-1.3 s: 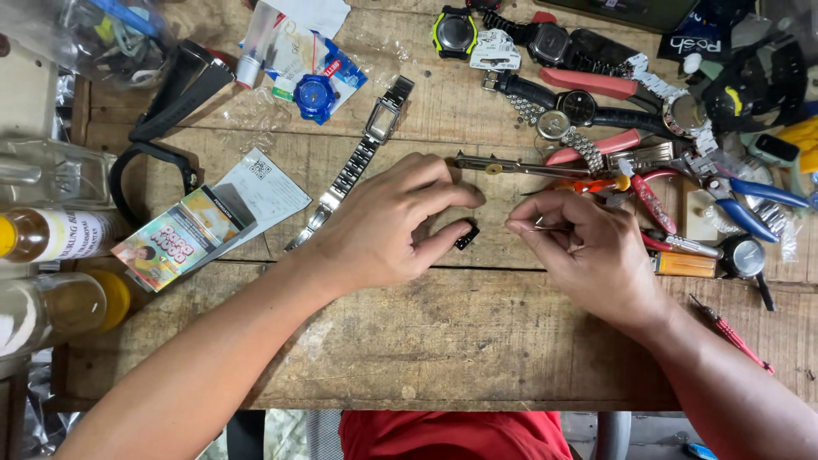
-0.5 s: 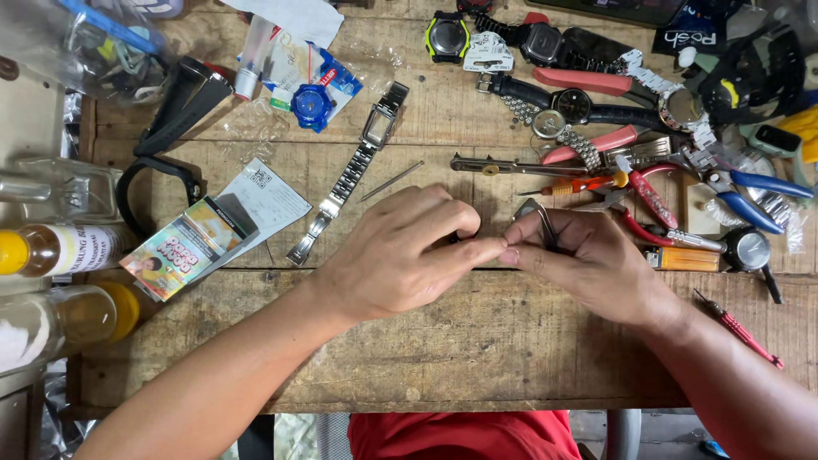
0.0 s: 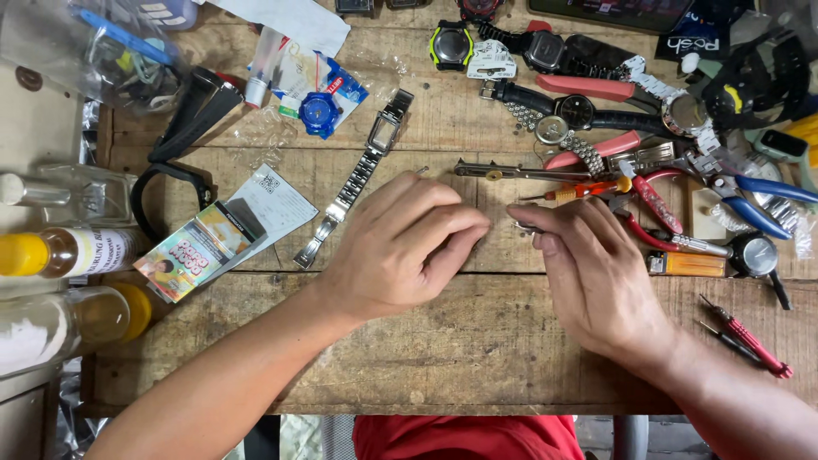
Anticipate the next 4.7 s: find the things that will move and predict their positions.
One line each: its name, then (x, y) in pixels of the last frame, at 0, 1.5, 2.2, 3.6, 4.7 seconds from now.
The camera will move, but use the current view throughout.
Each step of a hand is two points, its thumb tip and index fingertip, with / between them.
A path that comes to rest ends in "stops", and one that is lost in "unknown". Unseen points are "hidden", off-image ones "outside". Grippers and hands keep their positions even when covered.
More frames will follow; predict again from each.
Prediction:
metal tweezers: (528, 229) (503, 225) (504, 226) hidden (473, 241)
left hand: (487, 226)/(479, 225) (481, 222)/(477, 222) (484, 223)/(478, 215) (440, 195)/(440, 185) (444, 222)/(447, 215)
right hand: (550, 246)/(520, 211) (523, 248)/(514, 226) (519, 241)/(514, 221) (504, 257)/(493, 236) (499, 265)/(481, 241)

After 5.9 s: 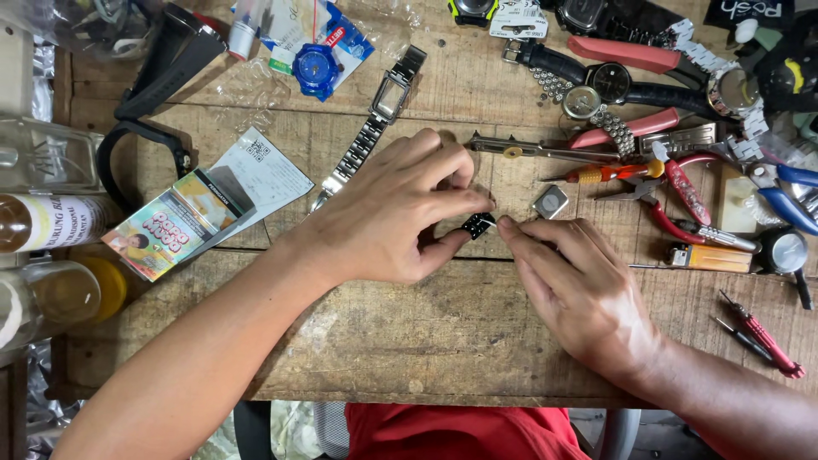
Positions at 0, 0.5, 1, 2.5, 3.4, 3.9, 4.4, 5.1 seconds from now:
metal tweezers: (493, 224) (504, 214) (489, 228) (488, 229) hidden hidden hidden (544, 224)
right hand: (520, 255)/(501, 225) (526, 241)/(519, 213) (517, 255)/(499, 228) (516, 260)/(495, 232) (512, 262)/(493, 233) (519, 272)/(491, 233) (532, 245)/(524, 211) (542, 230)/(534, 212)

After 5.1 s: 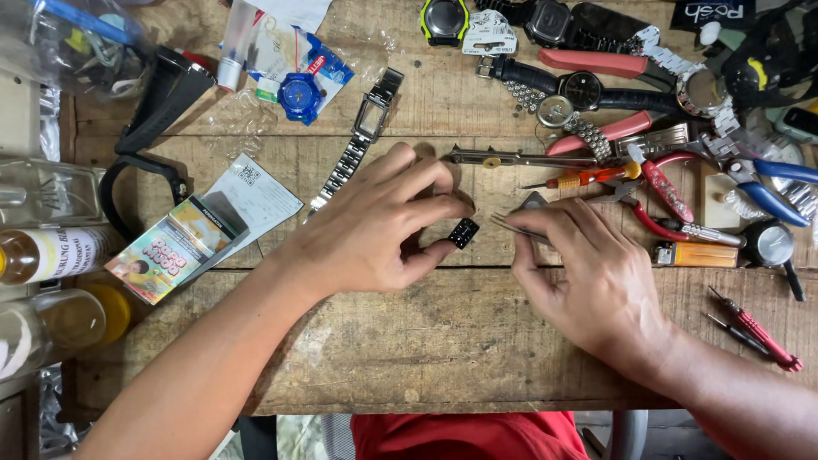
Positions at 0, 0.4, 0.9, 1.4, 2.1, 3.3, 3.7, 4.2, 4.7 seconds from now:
metal tweezers: (524, 231) (504, 246) (503, 248) (525, 224) (532, 219) (475, 230) (473, 229) (481, 223) (484, 224)
left hand: (453, 258)/(464, 215) (448, 259)/(461, 217) (450, 264)/(447, 230) (449, 272)/(451, 234) (447, 270)/(451, 227) (435, 238)/(433, 212) (433, 237)/(432, 213) (453, 241)/(455, 213) (460, 229)/(459, 219)
right hand: (523, 237)/(513, 221) (471, 253)/(489, 241) (481, 254)/(483, 245) (518, 235)/(516, 213) (528, 230)/(524, 208) (492, 243)/(479, 229) (492, 243)/(479, 229) (499, 239)/(489, 224) (498, 240)/(488, 225)

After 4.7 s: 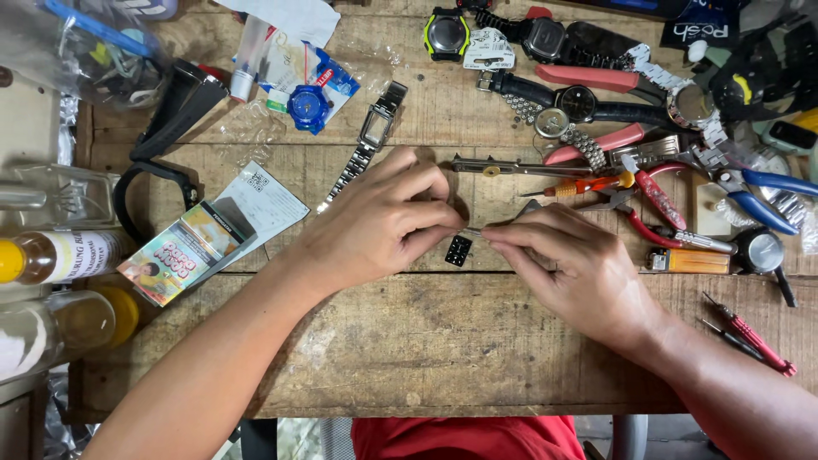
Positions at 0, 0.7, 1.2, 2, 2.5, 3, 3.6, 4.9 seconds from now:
metal tweezers: (483, 231) (503, 239) (601, 127) (653, 45) (652, 48) (653, 48) hidden (468, 195)
left hand: (460, 236)/(459, 226) (454, 233)/(440, 232) (455, 238)/(448, 228) (453, 226)/(443, 224) (452, 224)/(441, 227) (451, 224)/(443, 225) (456, 207)/(440, 214) (433, 184)/(427, 196)
right hand: (496, 247)/(487, 233) (493, 247)/(485, 233) (590, 148)/(597, 131) (655, 43)/(649, 3) (650, 45)/(649, 6) (654, 48)/(649, 8) (554, 142)/(530, 148) (490, 211)/(481, 200)

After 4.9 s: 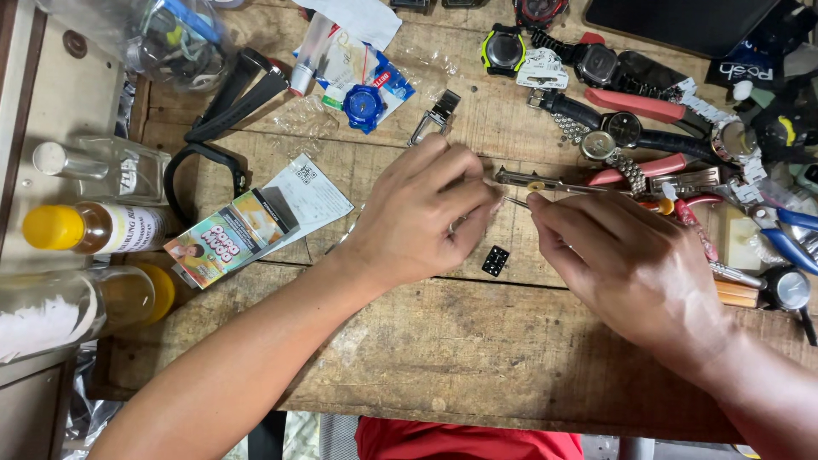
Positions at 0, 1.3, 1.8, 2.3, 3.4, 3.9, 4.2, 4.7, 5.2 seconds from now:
metal tweezers: (524, 204) (508, 202) (507, 203) (506, 201) (527, 251) stops
left hand: (494, 190)/(485, 201) (489, 212)/(480, 194) (487, 217)/(478, 196) (486, 219)/(476, 202) (506, 271)/(517, 240) (515, 266)/(518, 250) (504, 264)/(520, 251) (510, 253)/(519, 251) (514, 261)/(518, 250)
right hand: (544, 222)/(538, 210) (532, 253)/(518, 204) (526, 255)/(515, 205) (531, 247)/(514, 202) (557, 293)/(541, 258) stops

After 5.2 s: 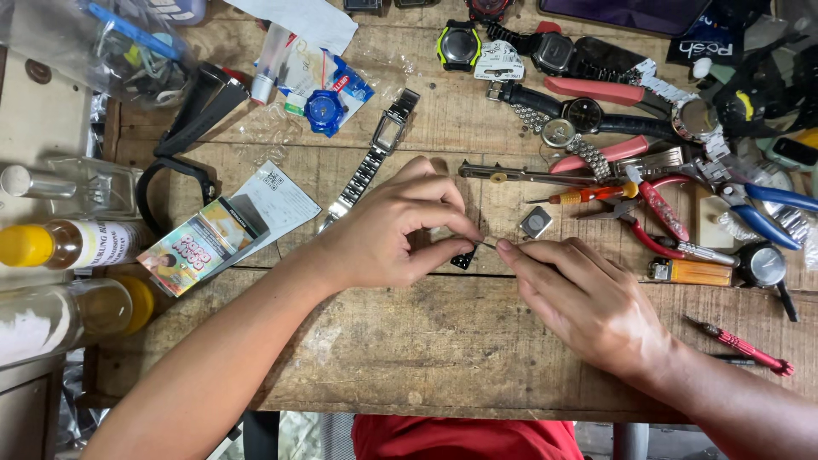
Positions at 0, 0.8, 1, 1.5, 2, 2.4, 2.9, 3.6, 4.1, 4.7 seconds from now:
metal tweezers: (492, 245) (495, 254) (493, 255) (505, 259) (510, 264) stops
left hand: (473, 254)/(477, 243) (464, 254)/(468, 237) (462, 248)/(464, 237) (458, 244)/(453, 236) (457, 245)/(453, 233) (456, 239)/(451, 231) (454, 235)/(451, 229) (441, 242)/(456, 235) (425, 251)/(429, 264) (425, 256)/(418, 268)
right hand: (524, 280)/(507, 250) (517, 286)/(500, 257) (517, 282)/(500, 256) (512, 288)/(493, 258) stops

